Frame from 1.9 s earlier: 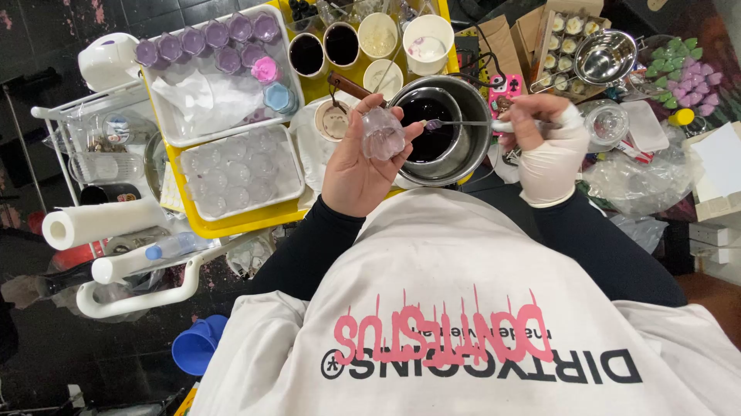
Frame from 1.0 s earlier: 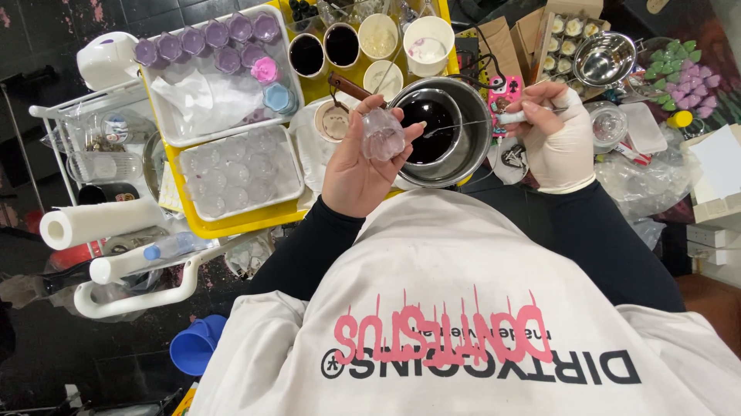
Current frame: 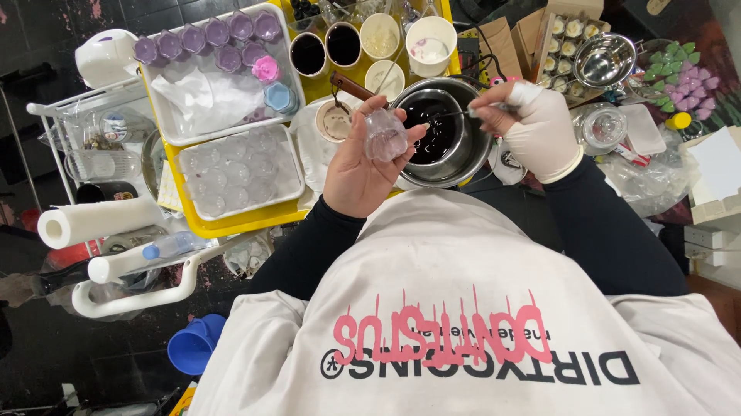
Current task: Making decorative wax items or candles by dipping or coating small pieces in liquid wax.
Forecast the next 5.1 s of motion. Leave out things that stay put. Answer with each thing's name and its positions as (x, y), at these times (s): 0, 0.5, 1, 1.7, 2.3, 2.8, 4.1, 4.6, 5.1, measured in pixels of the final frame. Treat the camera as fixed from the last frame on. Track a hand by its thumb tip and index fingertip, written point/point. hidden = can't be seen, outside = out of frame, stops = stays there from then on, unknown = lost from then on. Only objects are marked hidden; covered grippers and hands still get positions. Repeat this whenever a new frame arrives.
thin metal spatula with white handle: (465, 112) (477, 113) (482, 113) (501, 101) (526, 100) (510, 116) (494, 136) (479, 120) (498, 119)
right hand: (479, 111)/(477, 107) (509, 97)/(504, 88) (518, 94)/(515, 86) (550, 80)/(554, 64) (564, 74)/(566, 61) (526, 96)/(515, 86) (539, 127)/(536, 108) (537, 104)/(512, 118) (560, 98)/(539, 113)

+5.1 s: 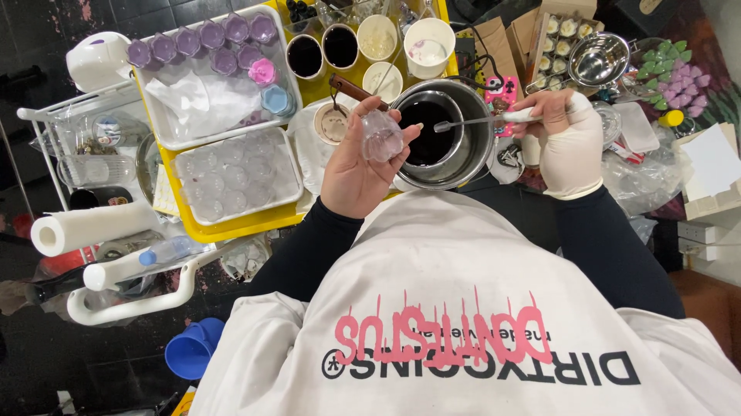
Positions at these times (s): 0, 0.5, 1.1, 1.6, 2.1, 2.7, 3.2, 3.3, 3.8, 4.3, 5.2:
small clear plastic mold: (381, 136) (382, 131) (419, 117) (430, 117) (435, 118) (438, 118) (440, 114) (440, 113) (423, 103) (434, 114) (425, 114)
thin metal spatula with white handle: (496, 118) (522, 114) (498, 135) (475, 173) (471, 178) (475, 169) (473, 179) (474, 180) (496, 170) (466, 160) (460, 174)
left hand: (349, 119)/(376, 101) (349, 116)/(375, 101) (383, 90)/(418, 82) (402, 96)/(433, 80) (405, 97)/(441, 82) (409, 99)/(442, 81) (417, 100)/(444, 80) (417, 98)/(444, 78) (391, 76)/(427, 59) (416, 89)/(440, 67) (398, 95)/(422, 83)
right hand: (558, 97)/(537, 112) (586, 83)/(568, 106) (576, 176)/(561, 151) (496, 253)/(509, 217) (485, 264)/(504, 229) (485, 251)/(505, 217) (487, 268)/(504, 232) (487, 269)/(507, 234) (531, 266)/(537, 220) (470, 233)/(489, 203) (469, 265)/(487, 224)

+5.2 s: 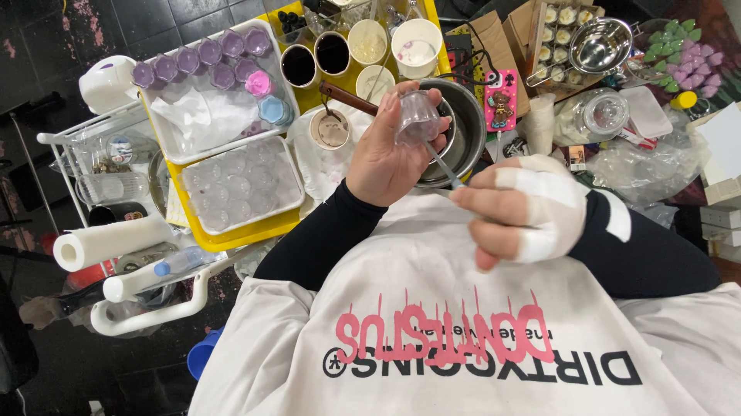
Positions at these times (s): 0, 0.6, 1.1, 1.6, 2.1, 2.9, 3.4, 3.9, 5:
thin metal spatula with white handle: (450, 176) (449, 164) (473, 173) (465, 177) (458, 171) (467, 166) (460, 174) (454, 178) (457, 154)
left hand: (389, 101)/(412, 87) (388, 101)/(410, 90) (389, 103)/(412, 87) (386, 104)/(406, 85) (386, 105)/(406, 87) (377, 104)/(394, 82) (371, 102)/(390, 93) (369, 105)/(385, 102) (388, 107)/(391, 92)
right hand: (465, 266)/(480, 225) (458, 241)/(475, 209) (528, 254)/(517, 209) (516, 257)/(511, 216) (490, 249)/(490, 207) (529, 227)/(516, 192) (515, 237)/(508, 204) (498, 253)/(495, 213) (489, 226)/(492, 187)

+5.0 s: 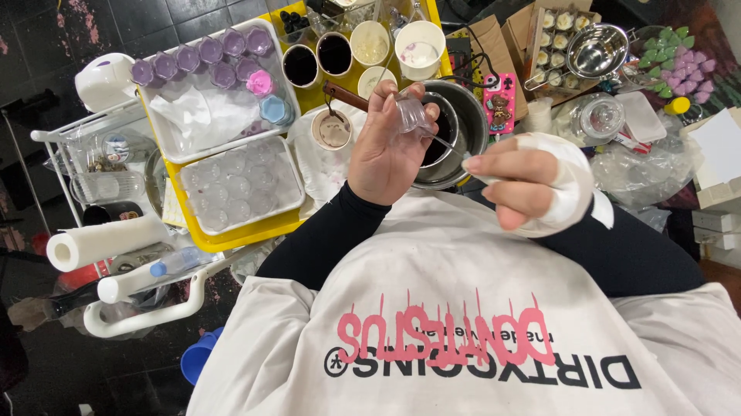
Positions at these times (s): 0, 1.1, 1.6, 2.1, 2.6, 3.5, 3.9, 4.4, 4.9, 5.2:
thin metal spatula with white handle: (460, 153) (465, 169) (443, 155) (448, 166) (451, 171) (451, 176) (451, 176) (468, 166) (466, 171) (465, 180)
left hand: (389, 105)/(393, 91) (384, 96)/(389, 82) (391, 99)/(399, 81) (402, 102)/(411, 77) (400, 100)/(409, 77) (400, 99)/(411, 80) stops
right hand: (491, 225)/(494, 187) (531, 227)/(515, 195) (460, 230)/(471, 195) (467, 238)/(480, 213) (468, 242)/(480, 218) (474, 252)/(481, 225) (463, 256)/(477, 227) (484, 252)/(498, 216) (481, 253)/(496, 219) (490, 268)/(501, 226)

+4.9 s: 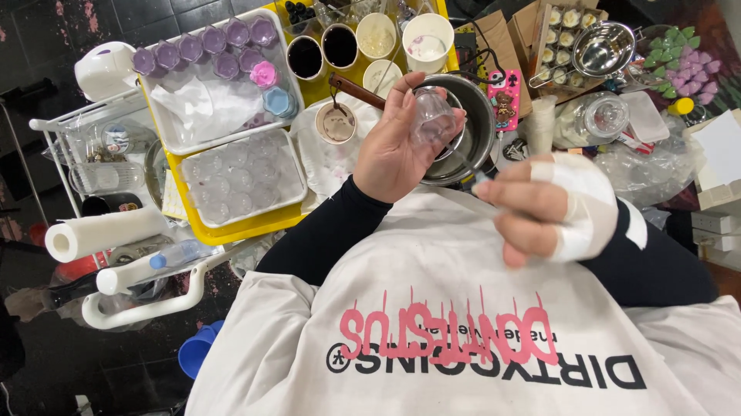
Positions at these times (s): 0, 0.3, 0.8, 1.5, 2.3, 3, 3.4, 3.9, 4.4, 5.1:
thin metal spatula with white handle: (474, 171) (472, 180) (469, 184) (474, 156) (465, 170) (460, 169) (471, 158) (471, 161) (469, 169) (475, 149)
left hand: (406, 97)/(421, 77) (405, 96)/(422, 77) (404, 99)/(419, 77) (402, 99)/(421, 82) (403, 97)/(424, 91) (403, 95)/(421, 86) (409, 96)/(426, 86) (414, 101)/(427, 92) (410, 100)/(420, 87) (436, 101)/(444, 92)
right hand: (486, 254)/(503, 219) (495, 268)/(508, 226) (490, 275)/(506, 231) (485, 236)/(501, 198) (479, 251)/(493, 211) (479, 249)/(488, 210) (483, 236)/(493, 197) (483, 240)/(495, 199) (519, 228)/(508, 200) (510, 214)/(500, 177)

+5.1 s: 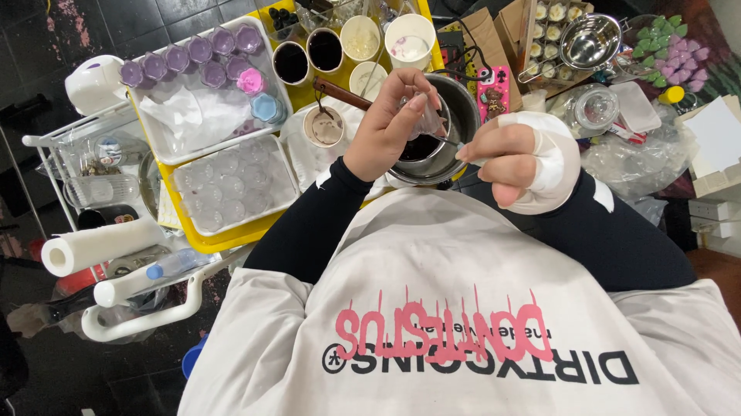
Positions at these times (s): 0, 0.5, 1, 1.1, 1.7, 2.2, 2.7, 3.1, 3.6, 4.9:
small clear plastic mold: (425, 117) (412, 102) (411, 119) (410, 117) (414, 121) (413, 121) (413, 121) (414, 122) (415, 125) (355, 125)
thin metal spatula with white handle: (457, 146) (464, 150) (446, 152) (439, 159) (437, 178) (441, 172) (447, 171) (442, 162) (442, 172) (442, 136)
left hand: (420, 100)/(428, 90) (397, 79)/(406, 69) (380, 86)/(406, 79) (379, 85)/(405, 77) (385, 91)/(407, 81) (382, 87)/(410, 82) (382, 92)/(407, 85) (386, 92)/(407, 86) (385, 93)/(408, 89) (329, 103)/(348, 95)
right hand: (494, 209)/(484, 172) (501, 212)/(495, 177) (464, 231)/(478, 190) (461, 223)/(468, 206) (454, 258)/(462, 228) (466, 247)/(472, 220) (470, 255)/(483, 219) (461, 234)/(473, 205) (468, 249)/(480, 214) (454, 141)/(455, 137)

